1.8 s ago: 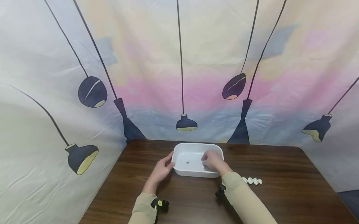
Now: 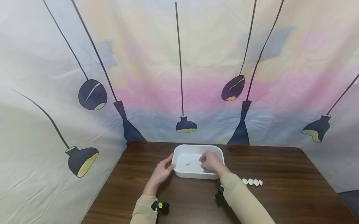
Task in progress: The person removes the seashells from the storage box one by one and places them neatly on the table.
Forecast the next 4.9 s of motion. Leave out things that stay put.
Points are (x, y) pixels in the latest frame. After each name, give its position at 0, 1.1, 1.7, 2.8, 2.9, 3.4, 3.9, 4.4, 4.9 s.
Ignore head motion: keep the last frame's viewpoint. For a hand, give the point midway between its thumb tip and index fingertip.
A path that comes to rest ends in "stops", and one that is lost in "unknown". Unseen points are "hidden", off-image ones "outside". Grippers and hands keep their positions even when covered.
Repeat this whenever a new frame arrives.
small white seashell: hidden (200, 162) (200, 162) (200, 158) (201, 157) (205, 155) (214, 155) (230, 159) (254, 168)
right hand: (197, 165) (196, 164) (196, 164) (196, 160) (197, 159) (201, 156) (209, 156) (226, 159) (249, 168)

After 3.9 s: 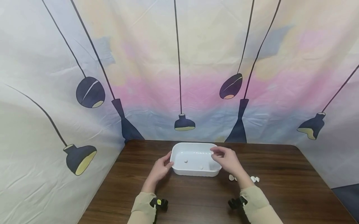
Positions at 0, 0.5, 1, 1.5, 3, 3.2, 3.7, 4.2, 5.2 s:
small white seashell: (212, 153) (228, 156) (251, 165) (260, 175) (261, 178) stops
right hand: (207, 153) (224, 156) (246, 166) (256, 175) (257, 179) (257, 178) (257, 178) (257, 178) (256, 168)

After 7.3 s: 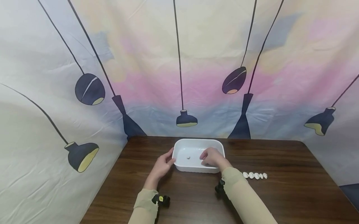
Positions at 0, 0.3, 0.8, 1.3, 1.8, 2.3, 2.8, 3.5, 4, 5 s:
tiny white seashell: hidden hidden (201, 162) (200, 160) (199, 159) (199, 160) (199, 160) (197, 159) (196, 159) (235, 153)
right hand: (197, 163) (197, 163) (197, 163) (196, 161) (195, 162) (194, 162) (195, 162) (192, 161) (192, 161) (232, 154)

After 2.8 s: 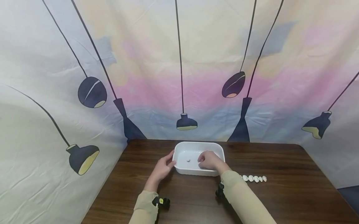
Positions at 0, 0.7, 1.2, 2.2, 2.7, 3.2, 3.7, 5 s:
tiny white seashell: (199, 162) (197, 162) (196, 162) (234, 155) (267, 167) (271, 176) stops
right hand: (195, 165) (192, 164) (192, 164) (232, 156) (264, 168) (267, 177) stops

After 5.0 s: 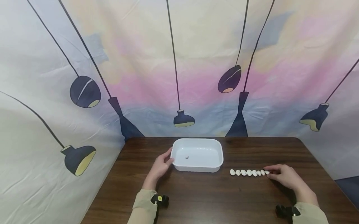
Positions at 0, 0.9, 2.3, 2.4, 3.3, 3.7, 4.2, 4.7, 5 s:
tiny grayish seashell: (187, 157) (187, 157) (187, 157) (187, 157) (190, 154) (203, 151) (241, 159) (273, 170) (274, 173)
right hand: (262, 173) (263, 173) (199, 152) (189, 155) (186, 156) (200, 154) (238, 162) (270, 174) (273, 176)

